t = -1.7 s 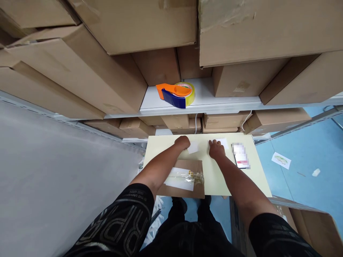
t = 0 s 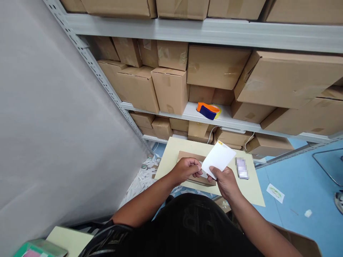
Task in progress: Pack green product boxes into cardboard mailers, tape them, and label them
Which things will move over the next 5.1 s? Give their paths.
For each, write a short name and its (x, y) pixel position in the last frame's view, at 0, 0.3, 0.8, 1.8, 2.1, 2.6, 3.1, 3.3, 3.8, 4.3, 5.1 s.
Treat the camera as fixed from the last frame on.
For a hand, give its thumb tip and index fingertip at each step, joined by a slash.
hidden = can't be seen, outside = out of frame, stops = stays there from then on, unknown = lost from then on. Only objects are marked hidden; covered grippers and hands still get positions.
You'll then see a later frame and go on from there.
white shipping label: (218, 159) (217, 162) (207, 165) (193, 171) (190, 165) (188, 156) (187, 167) (193, 166) (196, 165) (196, 166) (265, 193)
white label backing paper: hidden hidden hidden (176, 176) (151, 178) hidden hidden hidden hidden hidden hidden
taped cardboard mailer: (195, 168) (195, 168) (195, 168) (195, 168) (195, 168) (195, 168) (195, 168) (195, 168) (195, 168) (194, 167) (257, 188)
left hand: (203, 168)/(201, 170) (203, 172)/(201, 172) (199, 170)/(197, 171) (163, 179)/(163, 180) (141, 184)/(138, 187) (133, 180)/(129, 183) (177, 165)/(175, 167) (182, 166)/(181, 165) (186, 166)/(188, 166) (180, 167)/(180, 162) (241, 175)/(239, 165)
right hand: (211, 166)/(209, 167) (208, 169)/(207, 170) (204, 168)/(204, 166) (201, 164)/(200, 167) (197, 161)/(197, 164) (196, 160)/(197, 162) (198, 175)/(199, 173) (202, 173)/(203, 173) (203, 172)/(201, 170) (210, 173)/(211, 172) (289, 221)/(277, 217)

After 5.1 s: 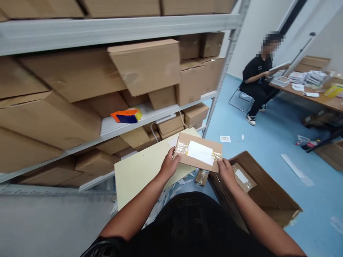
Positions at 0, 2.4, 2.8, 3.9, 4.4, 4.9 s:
left hand: (179, 154)/(177, 147) (149, 207)/(151, 203) outside/(112, 250) outside unknown
right hand: (219, 159)/(216, 161) (195, 164)/(195, 164) unknown

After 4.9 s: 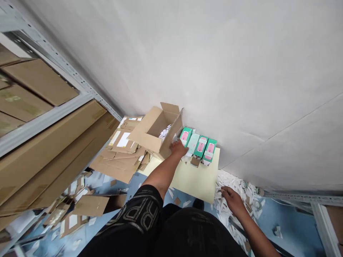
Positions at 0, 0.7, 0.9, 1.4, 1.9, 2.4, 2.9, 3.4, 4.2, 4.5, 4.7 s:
green product box: (185, 136) (182, 140) (181, 142) (184, 154) (205, 180) outside outside outside outside outside outside
clear plastic wrap: (181, 158) (181, 158) (180, 155) (180, 145) (181, 157) (181, 167) (181, 167) hidden hidden hidden hidden
right hand: (221, 190)/(220, 189) (198, 187)/(197, 188) (190, 177)/(190, 178) (179, 154)/(182, 152) (203, 182)/(202, 178) outside outside outside outside outside outside

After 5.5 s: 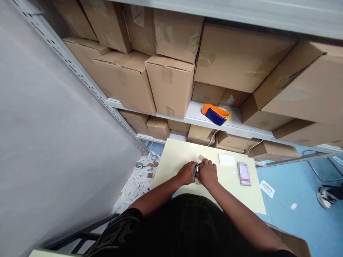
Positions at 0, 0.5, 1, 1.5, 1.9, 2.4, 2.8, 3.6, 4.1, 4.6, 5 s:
green product box: (197, 171) (199, 172) (202, 172) (199, 168) (193, 164) (183, 158) stops
white bottle with metal lid: (198, 170) (201, 170) (203, 170) (207, 162) (217, 153) (206, 154) (204, 157) (208, 162) (204, 159) (202, 161) (203, 170)
left hand: (197, 179)/(200, 166) (199, 179)/(202, 167) (203, 179)/(204, 167) (202, 177)/(199, 162) (197, 177)/(191, 153) (197, 170)/(190, 150) (191, 165)/(199, 162) (201, 172)/(203, 164) (205, 175)/(201, 161) (204, 176)/(199, 160) (199, 172)/(202, 171)
right hand: (199, 172)/(201, 167) (202, 172)/(204, 168) (204, 172)/(206, 167) (212, 162)/(214, 149) (227, 149)/(233, 140) (215, 147)/(220, 138) (220, 156)/(213, 143) (209, 156)/(210, 148) (206, 158)/(208, 148) (205, 159)/(207, 151) (207, 153)/(207, 150)

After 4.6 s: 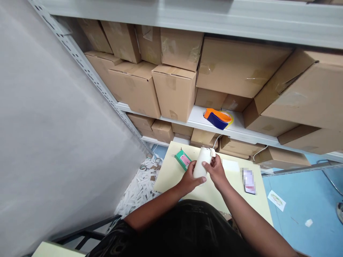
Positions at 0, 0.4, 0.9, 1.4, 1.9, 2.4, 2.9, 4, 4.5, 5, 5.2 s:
green product box: (183, 160) (183, 160) (183, 160) (191, 160) (191, 168) (194, 169) (196, 169) (182, 153) (180, 149) stops
white bottle with metal lid: (203, 163) (204, 173) (213, 183) (217, 175) (197, 163) (195, 170) (197, 170) hidden hidden hidden hidden
left hand: (205, 178)/(200, 162) (200, 175)/(203, 174) (176, 150)/(174, 155) (184, 158)/(184, 159) (187, 168)/(188, 168) (188, 172)/(187, 172) (192, 174)/(194, 164) (180, 158)/(181, 147) (179, 155)/(176, 143) (178, 154)/(175, 143) (177, 157)/(172, 147)
right hand: (205, 161)/(208, 155) (208, 156)/(209, 153) (217, 172)/(221, 166) (227, 166)/(228, 162) (194, 166)/(199, 155) (201, 174)/(205, 163) (199, 177)/(198, 171) (184, 162)/(186, 151) (181, 158)/(184, 147) (182, 156)/(185, 147) (184, 159)/(187, 150)

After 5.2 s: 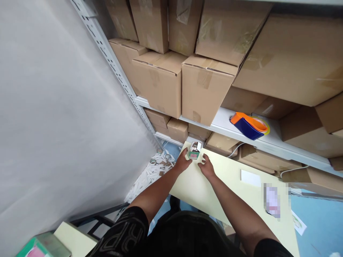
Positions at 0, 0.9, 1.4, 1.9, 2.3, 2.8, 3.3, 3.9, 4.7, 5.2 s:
orange and blue tape dispenser: (249, 126) (249, 126) (249, 125) (256, 128) (266, 184) (245, 208) (243, 208) (243, 208) hidden hidden
left hand: (193, 161)/(188, 148) (181, 243)/(178, 236) outside (198, 255)/(198, 250) (205, 235)/(205, 229) (199, 238)/(199, 231) (214, 249)/(213, 240) outside outside unknown
right hand: (199, 163)/(203, 154) (214, 205)/(210, 200) (252, 139)/(261, 130) (265, 143)/(267, 137) (274, 202)/(273, 193) (248, 218)/(246, 213) (255, 221)/(250, 214) outside outside outside

